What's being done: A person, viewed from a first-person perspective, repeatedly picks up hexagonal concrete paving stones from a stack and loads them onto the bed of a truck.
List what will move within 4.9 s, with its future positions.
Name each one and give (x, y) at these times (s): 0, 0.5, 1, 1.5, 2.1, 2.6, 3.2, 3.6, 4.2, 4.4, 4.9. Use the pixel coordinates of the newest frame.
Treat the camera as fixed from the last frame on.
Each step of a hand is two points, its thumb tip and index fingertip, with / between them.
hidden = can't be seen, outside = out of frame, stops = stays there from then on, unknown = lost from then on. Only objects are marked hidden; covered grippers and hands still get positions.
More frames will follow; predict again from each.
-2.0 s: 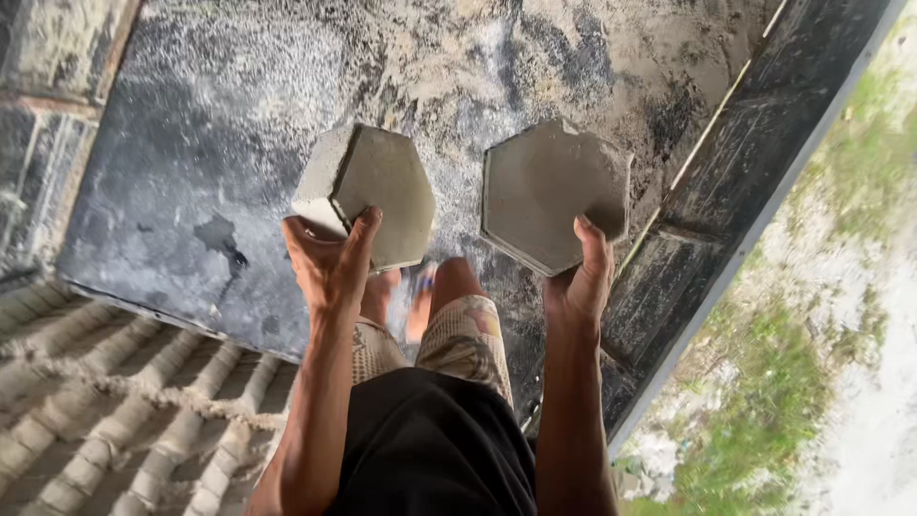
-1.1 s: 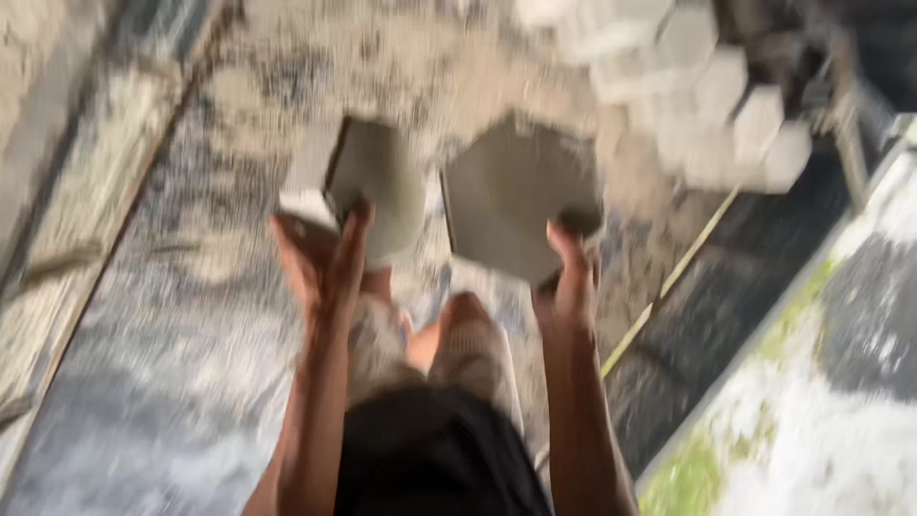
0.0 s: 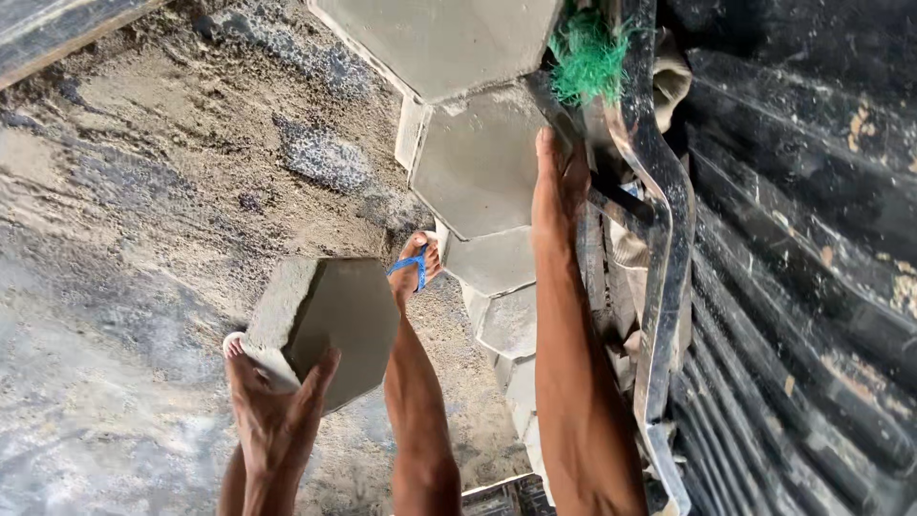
smooth gray hexagonal paver: (480, 162) (467, 144) hidden hidden hidden hidden (473, 175) (474, 172) (478, 165) (454, 84) hidden
smooth gray hexagonal paver: (322, 330) (389, 307) (473, 157) (468, 157) (475, 159) (464, 221) (494, 251) (484, 248) (494, 241) (474, 179) (466, 164)
left hand: (334, 359)/(274, 361) (386, 368)/(310, 374) (413, 129)/(335, 112) (434, 111)/(412, 134) (460, 161)/(405, 126) (380, 163)/(322, 104) (447, 244)/(418, 198) (478, 114)/(468, 83) (491, 216)/(423, 193) (483, 173)/(394, 139) (455, 136)/(406, 115)
right hand: (549, 137)/(563, 124) (557, 176)/(577, 149) (557, 177)/(575, 151) (551, 136)/(567, 113) (587, 138)/(578, 137) (644, 243)/(612, 200) (554, 249)/(565, 253) (549, 256)/(551, 249) (556, 226)/(553, 240) (540, 168)/(555, 182) (556, 133)/(545, 126)

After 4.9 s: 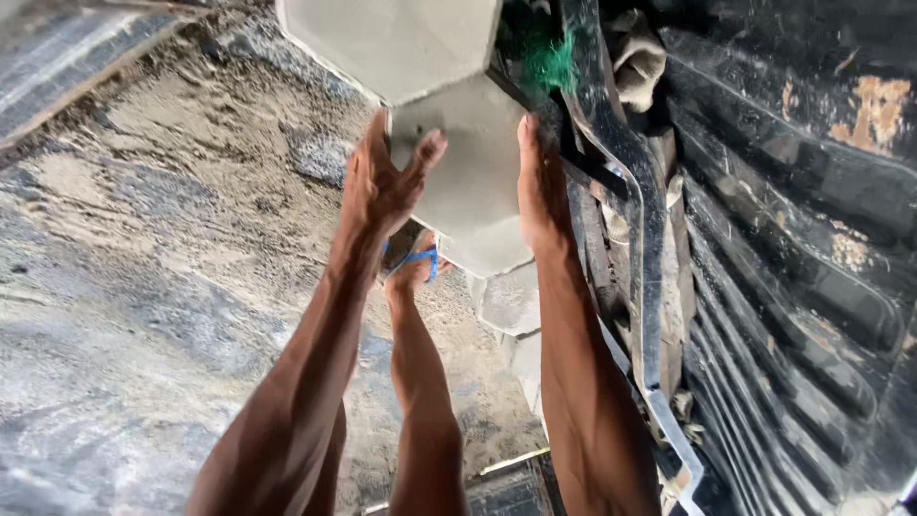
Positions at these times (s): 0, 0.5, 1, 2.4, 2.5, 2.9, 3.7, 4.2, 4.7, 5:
smooth gray hexagonal paver: (458, 155) (469, 132) (480, 130) hidden hidden hidden hidden hidden hidden hidden
left hand: (443, 133)/(402, 115) (394, 123)/(365, 102) (266, 397)/(293, 360) outside outside outside outside outside outside outside
right hand: (535, 123)/(531, 113) (574, 191)/(531, 146) (506, 294)/(512, 278) outside outside outside outside outside outside outside

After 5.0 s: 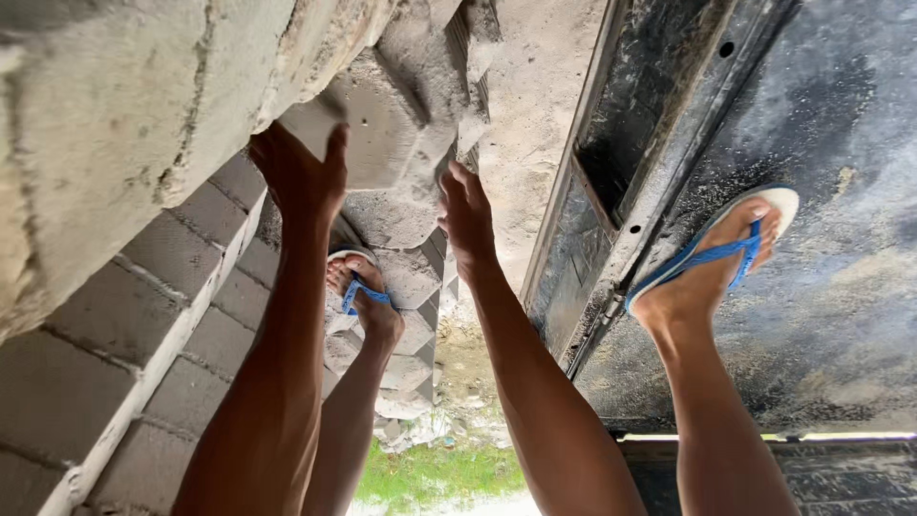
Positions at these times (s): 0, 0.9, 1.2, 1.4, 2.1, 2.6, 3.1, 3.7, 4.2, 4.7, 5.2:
gray-brown rimmed hexagonal paver: (365, 132) (490, 270) hidden hidden hidden hidden hidden hidden hidden hidden hidden
left hand: (346, 141)/(276, 124) (394, 287)/(411, 275) outside outside unknown
right hand: (447, 179)/(455, 173) (490, 326)/(624, 235) unknown

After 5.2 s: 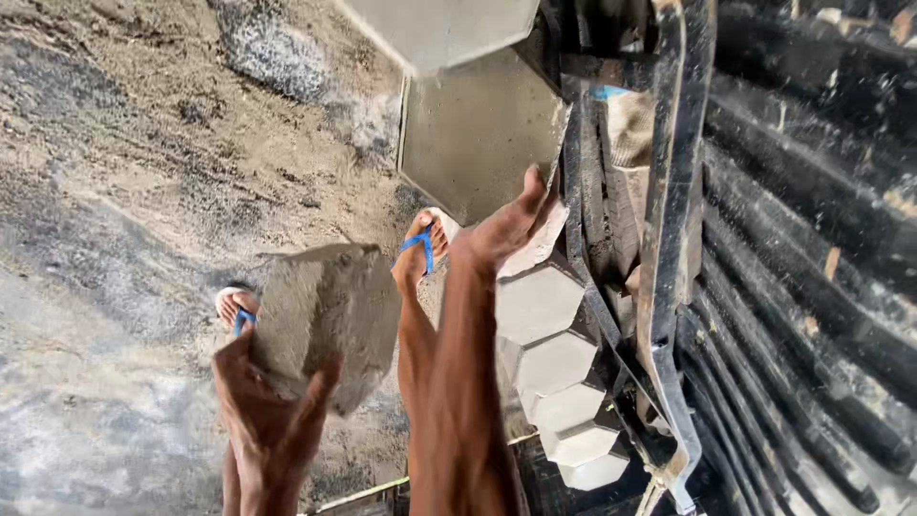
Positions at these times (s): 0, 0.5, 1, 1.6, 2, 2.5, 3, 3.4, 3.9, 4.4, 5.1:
gray-brown rimmed hexagonal paver: (480, 136) (554, 18) (554, 18) (554, 18) (554, 18) (554, 18) hidden hidden hidden hidden hidden
rough-faced hexagonal paver: (327, 324) (535, 117) outside outside outside outside outside outside hidden hidden hidden
left hand: (335, 370)/(255, 340) (531, 141)/(472, 120) outside outside outside outside (514, 18)/outside outside outside outside outside
right hand: (538, 185)/(541, 169) (614, 90)/(595, 77) outside outside outside outside/(756, 5) outside outside outside outside outside

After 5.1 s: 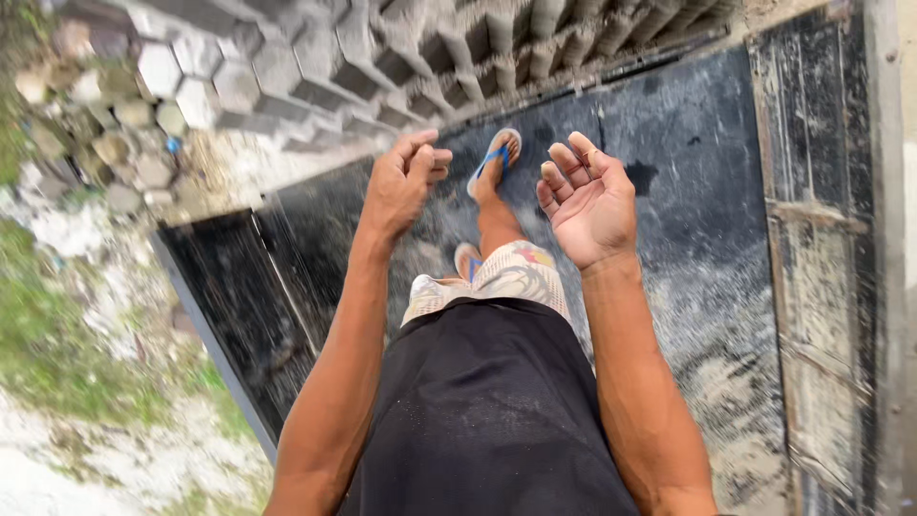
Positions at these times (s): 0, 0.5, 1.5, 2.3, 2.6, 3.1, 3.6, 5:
blotchy chipped hexagonal paver: hidden hidden outside outside outside (488, 69) (561, 311) outside
smooth gray hexagonal paver: hidden hidden outside outside outside outside (601, 214) outside
left hand: (427, 156)/(437, 142) outside outside outside outside outside (547, 200)/(579, 146) outside
right hand: (592, 158)/(573, 146) outside outside outside outside (457, 102)/(491, 126) (526, 294)/(553, 332) outside

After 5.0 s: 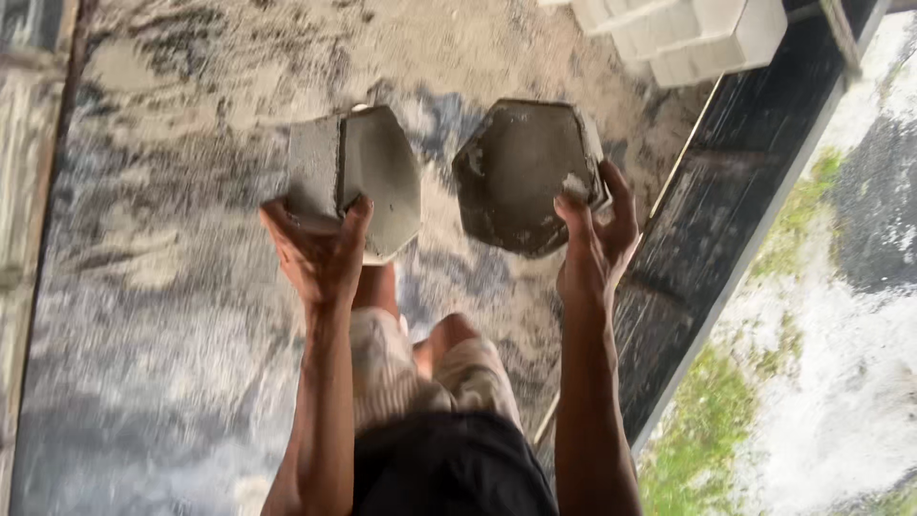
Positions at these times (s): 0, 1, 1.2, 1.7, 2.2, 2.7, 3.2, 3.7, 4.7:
blotchy chipped hexagonal paver: (526, 178) outside outside outside hidden hidden hidden hidden hidden
smooth gray hexagonal paver: (355, 183) outside outside outside outside outside outside outside hidden
left hand: (361, 227)/(298, 221) outside outside outside outside outside outside (463, 297)/(460, 279) outside
right hand: (557, 209)/(604, 171) outside outside outside outside outside outside (399, 203)/(378, 225) outside

